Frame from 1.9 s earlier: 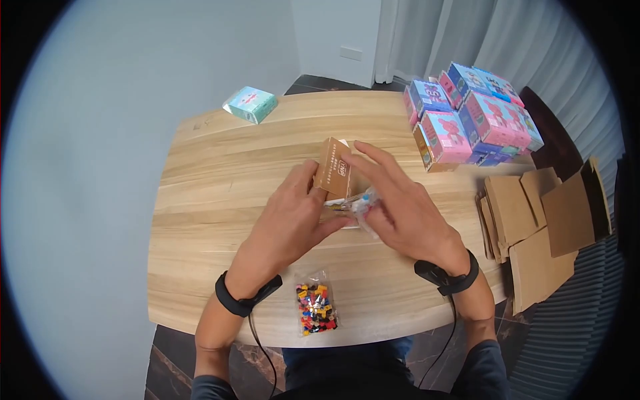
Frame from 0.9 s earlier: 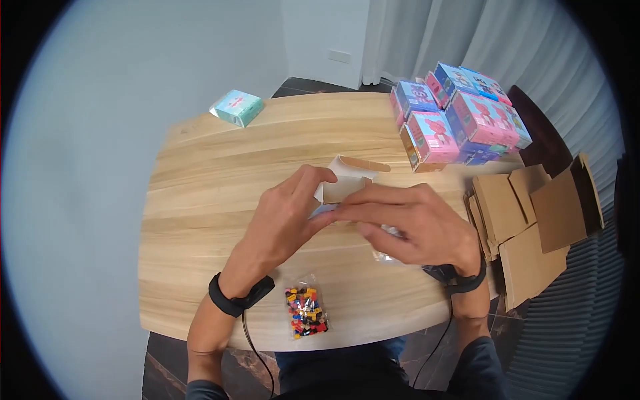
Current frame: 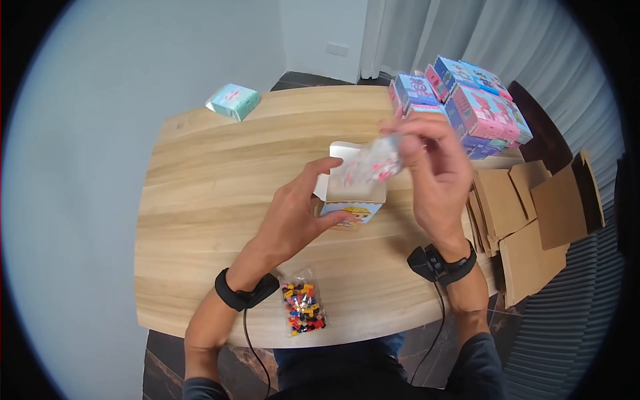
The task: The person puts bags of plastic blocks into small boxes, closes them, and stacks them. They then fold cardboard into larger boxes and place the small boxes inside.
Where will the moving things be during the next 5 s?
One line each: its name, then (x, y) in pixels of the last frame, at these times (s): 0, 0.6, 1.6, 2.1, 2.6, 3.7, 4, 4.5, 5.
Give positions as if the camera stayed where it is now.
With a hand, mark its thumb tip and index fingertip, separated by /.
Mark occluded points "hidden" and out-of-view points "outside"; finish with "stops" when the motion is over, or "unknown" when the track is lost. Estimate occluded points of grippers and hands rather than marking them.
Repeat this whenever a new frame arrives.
small brown and blue toy box: (353, 196) (337, 195) (327, 198) (350, 110) (432, 82) (425, 88) stops
bag of white and pink blocks: (372, 164) (338, 193) hidden hidden hidden hidden hidden hidden hidden
bag of multicolored blocks: (303, 305) (303, 305) (303, 305) (303, 305) (303, 305) (303, 305) (303, 305) (303, 305) (317, 280)
small mint green toy box: (234, 101) (234, 101) (234, 101) (234, 101) (234, 101) (316, 162) (321, 185) (309, 194) (314, 195)
left hand: (348, 219)/(339, 163) (329, 176)/(339, 153) (314, 197)/(329, 178) (279, 143)/(280, 118) (283, 151)/(281, 128) (319, 189)/(272, 107) (312, 215)/(316, 185) (298, 221)/(276, 178) (305, 229)/(286, 184)
right hand: (399, 139)/(398, 130) (356, 170)/(346, 144) (348, 197)/(334, 161) (360, 145)/(369, 98) (382, 83)/(393, 72) (346, 170)/(324, 127) (351, 207)/(349, 175) (311, 333)/(286, 300) (319, 316)/(299, 292)

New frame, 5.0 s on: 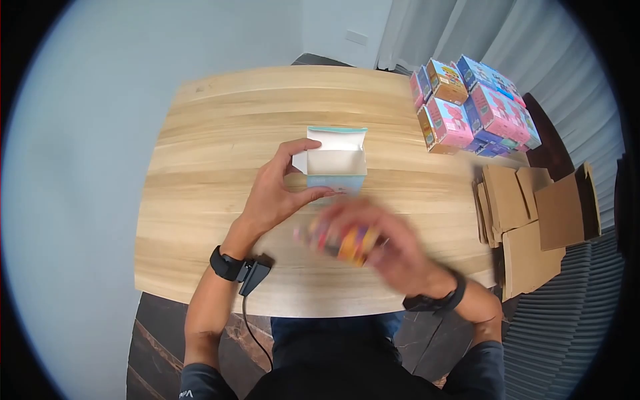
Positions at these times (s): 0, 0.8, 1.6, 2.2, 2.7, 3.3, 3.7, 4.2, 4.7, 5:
bag of multicolored blocks: (343, 240) (341, 152) (331, 174) (321, 179) (335, 172) hidden hidden hidden hidden hidden
small mint green toy box: (336, 165) (330, 178) (315, 170) (326, 174) (333, 177) (336, 183) (333, 184) (334, 170) (457, 113) (465, 122)
left hand: (329, 193)/(315, 148) (329, 196)/(309, 147) (305, 183)/(289, 142) (327, 196)/(304, 138) (327, 193)/(323, 163) (321, 176)/(331, 167) (320, 190)/(333, 175) (307, 161)/(311, 141) (310, 167)/(317, 154) (309, 167)/(315, 157)
right hand: (343, 276)/(329, 248) (351, 159)/(347, 133) (348, 163)/(356, 132) (340, 167)/(348, 127) (350, 161)/(345, 133) (357, 176)/(341, 158) (354, 185)/(340, 166) (332, 216)/(339, 159) (456, 127)/(469, 110) (454, 139)/(470, 119)

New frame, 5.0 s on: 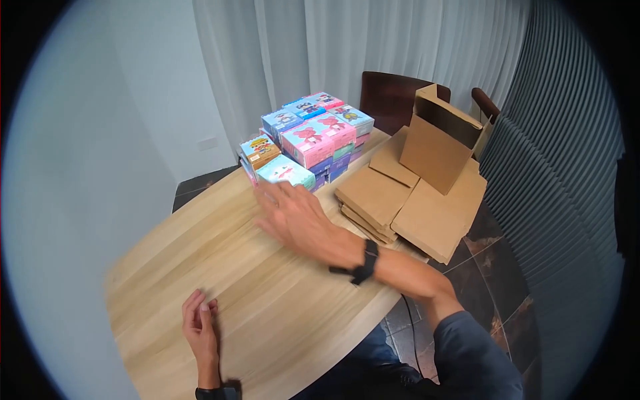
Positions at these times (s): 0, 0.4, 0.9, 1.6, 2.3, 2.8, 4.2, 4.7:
brown cardboard box: (441, 142) (435, 144) (386, 90) (94, 282) stops
brown cardboard box: (412, 198) (412, 198) (412, 198) (412, 198) (412, 198) (414, 195) (283, 248) (186, 262)
left hand: (203, 305)/(203, 295) (202, 306)/(203, 296) (211, 317)/(165, 290) (73, 304)/(68, 301) (175, 352)/(149, 329) (297, 376)/(297, 360) (164, 298)/(187, 275) (100, 310)/(106, 293)
right hand: (268, 215)/(267, 189) (454, 113)/(451, 96) (503, 8)/outside (351, 334)/(318, 325) (436, 257)/(441, 217) (427, 167)/(434, 138) (396, 267)/(363, 230) (292, 307)/(261, 195)

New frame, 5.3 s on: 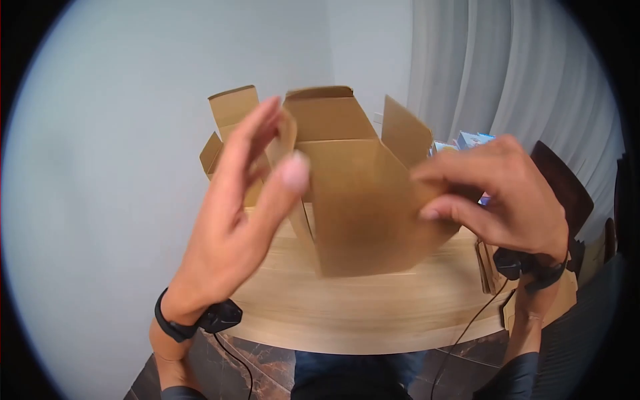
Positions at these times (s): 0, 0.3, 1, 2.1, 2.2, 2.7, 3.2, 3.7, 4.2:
brown cardboard box: (360, 200) (349, 267) (345, 255) (323, 267) (324, 268) (328, 266) (333, 267) (346, 276) (351, 272)
left hand: (307, 169)/(272, 106) (312, 207)/(319, 151) (293, 217)/(289, 165) (303, 198)/(280, 195) (306, 196)/(284, 197) (309, 247)/(317, 230) (308, 256)/(318, 239) (311, 255)/(327, 261) (300, 278)/(299, 268)
right hand: (434, 211)/(428, 185) (387, 243)/(372, 228) (374, 269)/(370, 252) (347, 289)/(347, 276) (347, 288)/(346, 275) (344, 294)/(339, 280) (344, 284)/(348, 252) (350, 265)/(343, 265) (391, 295)/(392, 277)

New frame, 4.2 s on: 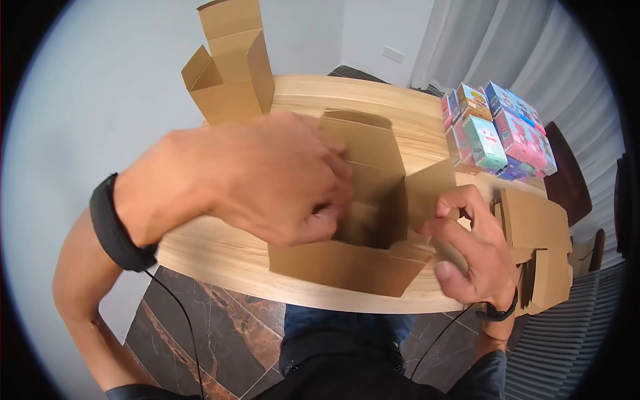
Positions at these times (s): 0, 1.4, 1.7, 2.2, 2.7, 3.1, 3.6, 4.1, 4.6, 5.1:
brown cardboard box: (365, 215) (357, 188) (352, 187) (351, 204) (354, 210) (359, 169) (335, 183) (201, 144) (191, 134) (191, 134)
brown cardboard box: (537, 242) (537, 242) (537, 242) (537, 242) (537, 242) (537, 242) (537, 242) (537, 242) (537, 242) (562, 244)
left hand: (308, 226)/(307, 210) (359, 104)/(326, 112) (383, 132)/(368, 88) (357, 200)/(372, 147) (361, 188)/(345, 145) (279, 222)/(309, 209) (264, 196)/(277, 204) (140, 160)/(160, 163) (143, 205)/(120, 174) (355, 262)/(366, 229)
right hand: (427, 257)/(434, 235) (417, 189)/(423, 136) (397, 206)/(388, 193) (407, 200)/(404, 183) (413, 200)/(417, 164) (493, 246)/(465, 178) (357, 268)/(395, 191) (356, 300)/(350, 258) (528, 271)/(553, 249) (599, 280)/(608, 263)

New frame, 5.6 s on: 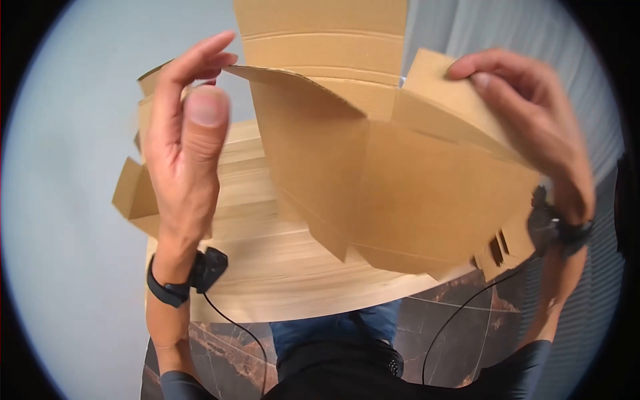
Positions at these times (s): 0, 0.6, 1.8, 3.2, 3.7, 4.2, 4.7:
brown cardboard box: (385, 165) (322, 149) (238, 197) (321, 229) (321, 214) (322, 213) (314, 220)
left hand: (209, 93)/(226, 43) (241, 143)/(248, 104) (240, 210)/(263, 209) (278, 181)/(298, 188) (303, 215)/(283, 129) (291, 210)/(277, 145) (310, 190)/(304, 164)
right hand: (475, 78)/(455, 77) (387, 119)/(369, 115) (310, 204)/(298, 14) (344, 213)/(341, 202) (357, 206)/(365, 174) (359, 194)/(364, 162) (338, 208)/(338, 190)

